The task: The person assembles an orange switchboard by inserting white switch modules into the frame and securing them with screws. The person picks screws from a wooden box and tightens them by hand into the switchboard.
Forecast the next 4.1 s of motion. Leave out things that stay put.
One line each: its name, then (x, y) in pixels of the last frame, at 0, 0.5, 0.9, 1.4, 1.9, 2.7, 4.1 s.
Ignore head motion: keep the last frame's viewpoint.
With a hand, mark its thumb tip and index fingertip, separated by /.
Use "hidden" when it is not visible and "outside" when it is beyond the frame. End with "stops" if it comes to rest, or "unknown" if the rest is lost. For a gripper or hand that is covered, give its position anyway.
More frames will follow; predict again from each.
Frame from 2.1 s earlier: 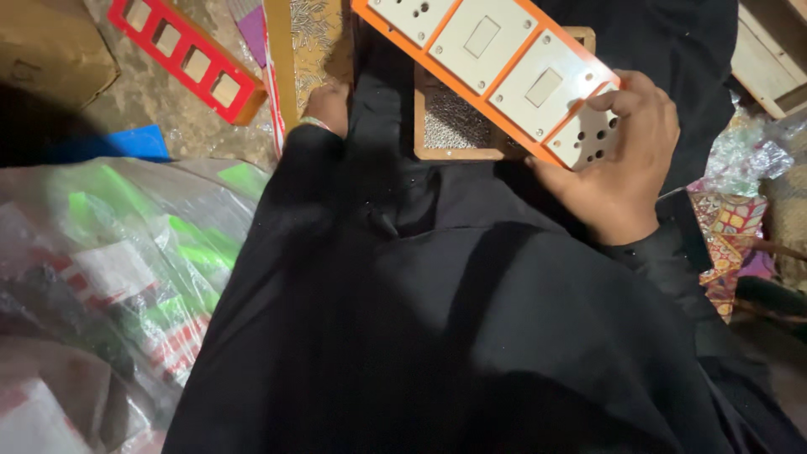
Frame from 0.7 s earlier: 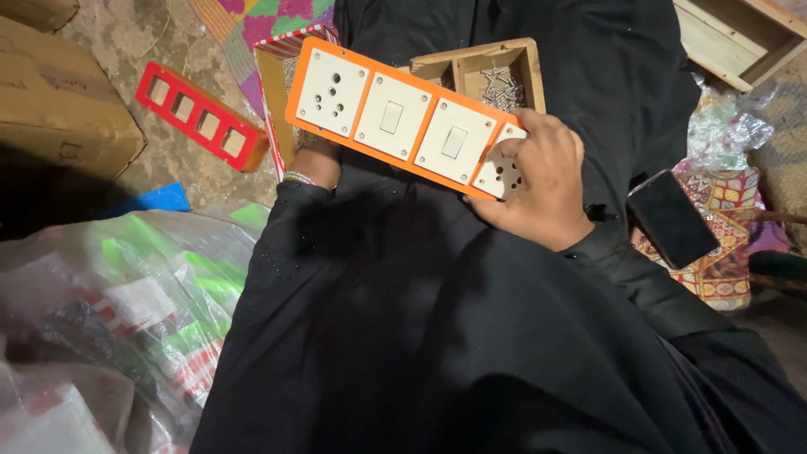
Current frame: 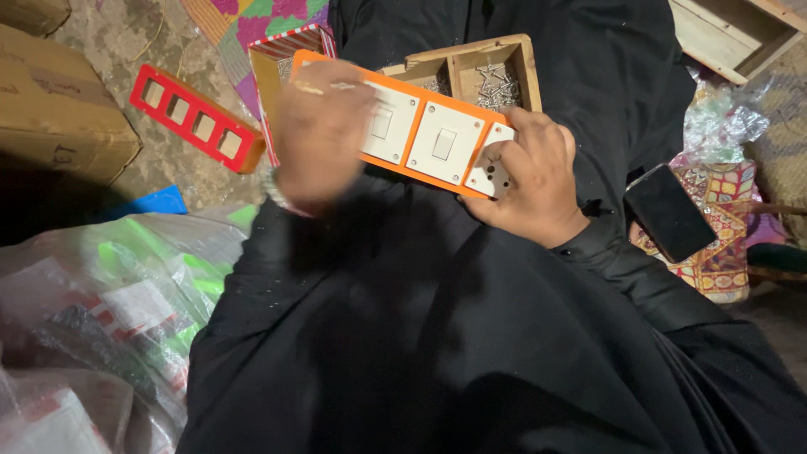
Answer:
orange switchboard with white modules: (414, 129) (417, 135) (417, 130) (409, 129) (403, 117) (428, 104) (437, 96)
left hand: (360, 110)/(362, 99) (472, 140)/(477, 120) (478, 158)/(485, 114) (415, 160)/(468, 83) (422, 150)/(448, 70) (306, 89)/(280, 41) (312, 90)/(305, 86)
right hand: (461, 189)/(492, 153) (466, 192)/(488, 162) (472, 188)/(496, 155) (466, 184)/(494, 142) (481, 193)/(502, 98) (497, 177)/(528, 111) (498, 173)/(537, 106)

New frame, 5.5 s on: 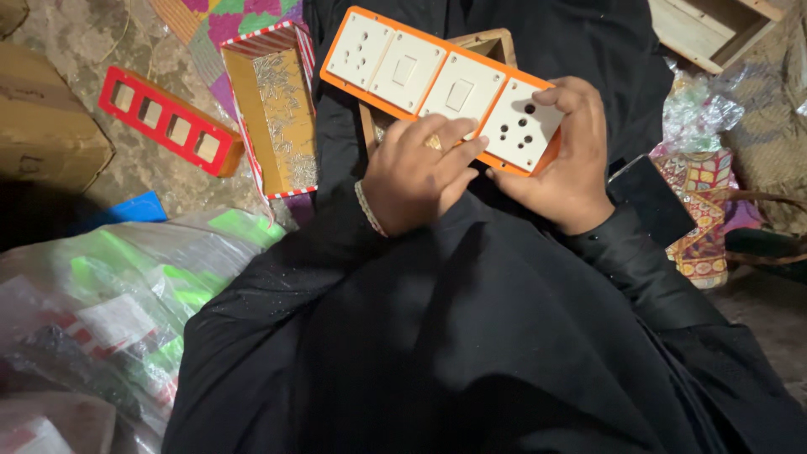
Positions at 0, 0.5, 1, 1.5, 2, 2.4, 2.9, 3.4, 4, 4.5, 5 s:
orange switchboard with white modules: (439, 88) (438, 78) (427, 91) (432, 95) (435, 110) (434, 116) (432, 116) (431, 94) (427, 99) (433, 99) (434, 101)
left hand: (473, 179)/(484, 139) (305, 128)/(301, 116) (327, 142)/(329, 140) (317, 72)/(304, 59) (499, 96)/(502, 86) (495, 123)/(515, 96) (482, 137)/(503, 96) (316, 144)/(314, 137) (299, 132)/(296, 137) (417, 118)/(421, 107) (522, 160)/(525, 149)
right hand: (496, 165)/(542, 102) (504, 163)/(558, 100) (498, 169)/(540, 96) (495, 173)/(546, 84) (493, 185)/(551, 80) (495, 185)/(551, 80) (493, 182)/(544, 79) (497, 171)/(554, 72) (497, 171)/(544, 73) (498, 171)/(544, 66) (494, 162)/(542, 69)

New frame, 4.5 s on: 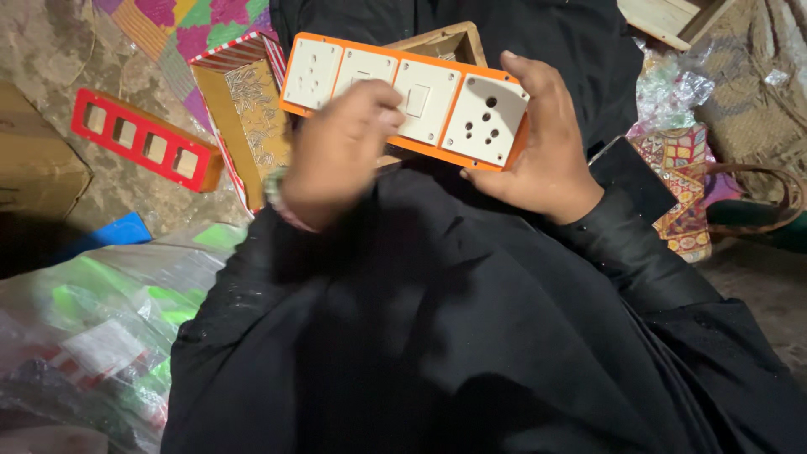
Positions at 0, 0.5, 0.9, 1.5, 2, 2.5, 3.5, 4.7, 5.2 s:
left hand: (386, 120)/(390, 109) (495, 156)/(496, 145) (489, 155)/(489, 145) (472, 178)/(498, 150) (469, 170)/(497, 144) (469, 168)/(496, 145) (435, 170)/(432, 128) (229, 89)/(225, 91) (508, 93)/(509, 76)
right hand: (474, 167)/(509, 59) (469, 159)/(507, 63) (468, 156)/(510, 59) (470, 157)/(516, 62) (471, 153)/(523, 61) (467, 155)/(519, 62) (477, 170)/(511, 56) (480, 172)/(520, 48) (475, 175)/(526, 37)

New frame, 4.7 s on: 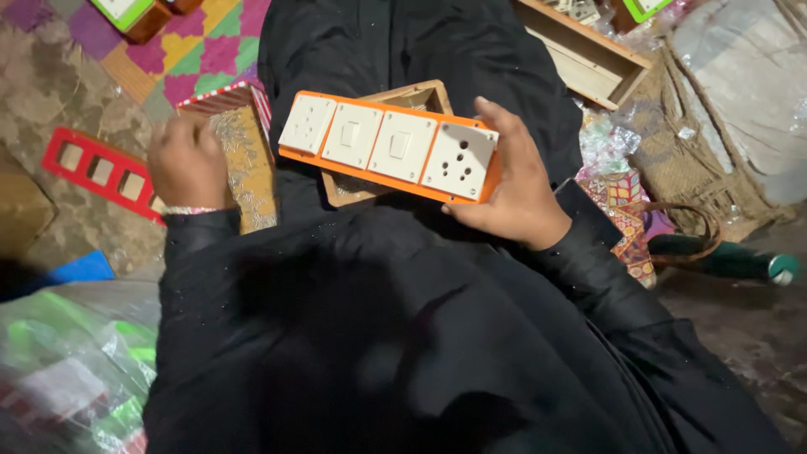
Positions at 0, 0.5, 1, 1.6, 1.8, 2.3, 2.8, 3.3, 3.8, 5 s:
orange switchboard with white modules: (386, 145) (381, 144) (387, 146) (394, 143) (384, 141) (386, 139) (399, 161) (394, 160) (407, 156) (391, 147)
left hand: (214, 129)/(210, 130) (473, 137)/(474, 124) (473, 164)/(485, 140) (450, 150)/(461, 114) (366, 177)/(351, 67) (350, 183)/(333, 69) (373, 171)/(379, 103) (346, 193)/(326, 82) (349, 181)/(332, 92) (357, 167)/(319, 63)
right hand: (451, 205)/(482, 103) (446, 208)/(486, 94) (450, 207)/(492, 91) (455, 208)/(502, 87) (457, 205)/(509, 84) (468, 203)/(517, 91) (407, 217)/(401, 121) (403, 203)/(384, 124) (432, 240)/(400, 123) (373, 179)/(343, 133)

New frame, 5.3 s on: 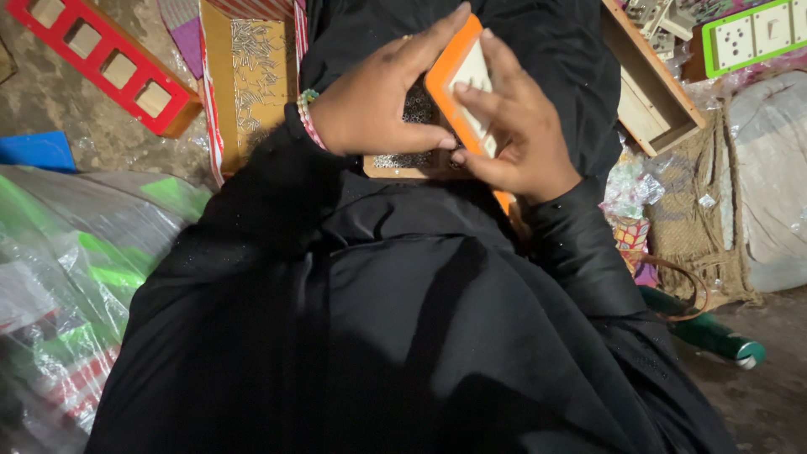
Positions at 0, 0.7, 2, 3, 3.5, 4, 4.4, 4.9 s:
orange switchboard with white modules: (492, 126) (609, 139) (563, 140) stops
left hand: (447, 141)/(453, 11) (421, 108)/(424, 102) (547, 44)/(543, 41) (541, 44)/(537, 39) (539, 47)/(530, 49) (517, 73)/(541, 60) (514, 83)/(545, 62) (442, 117)/(441, 113)
right hand: (459, 152)/(458, 92) (598, 133)/(658, 45) (562, 119)/(574, 31) (556, 119)/(566, 38) (548, 121)/(562, 38) (555, 119)/(564, 36) (557, 122)/(570, 37) (558, 113)/(573, 32)

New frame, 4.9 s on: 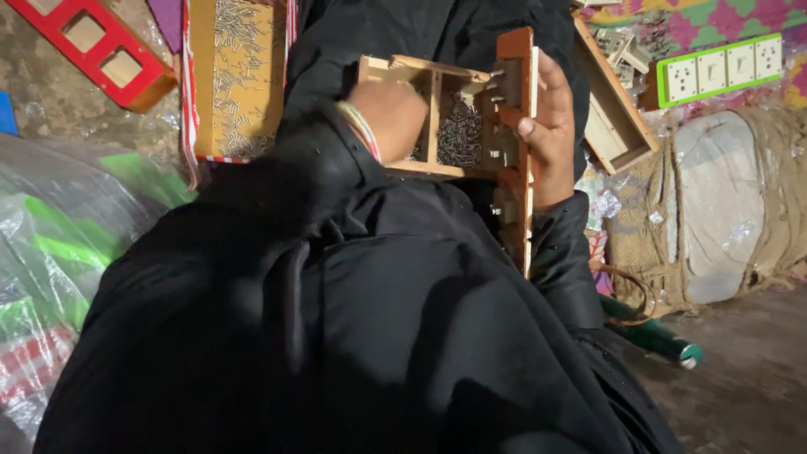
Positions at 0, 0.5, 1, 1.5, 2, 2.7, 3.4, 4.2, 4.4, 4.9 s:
left hand: (407, 118)/(406, 114) (423, 115)/(422, 114) (464, 110)/(459, 106) (480, 124)/(478, 113) (484, 121)/(482, 112) (501, 118)/(500, 113) (504, 114)/(501, 106) (505, 121)/(500, 120) stops
right hand: (519, 122)/(535, 51) (522, 121)/(541, 71) (523, 134)/(538, 89) (489, 151)/(515, 100) (494, 150)/(522, 119) (516, 149)/(536, 118) stops

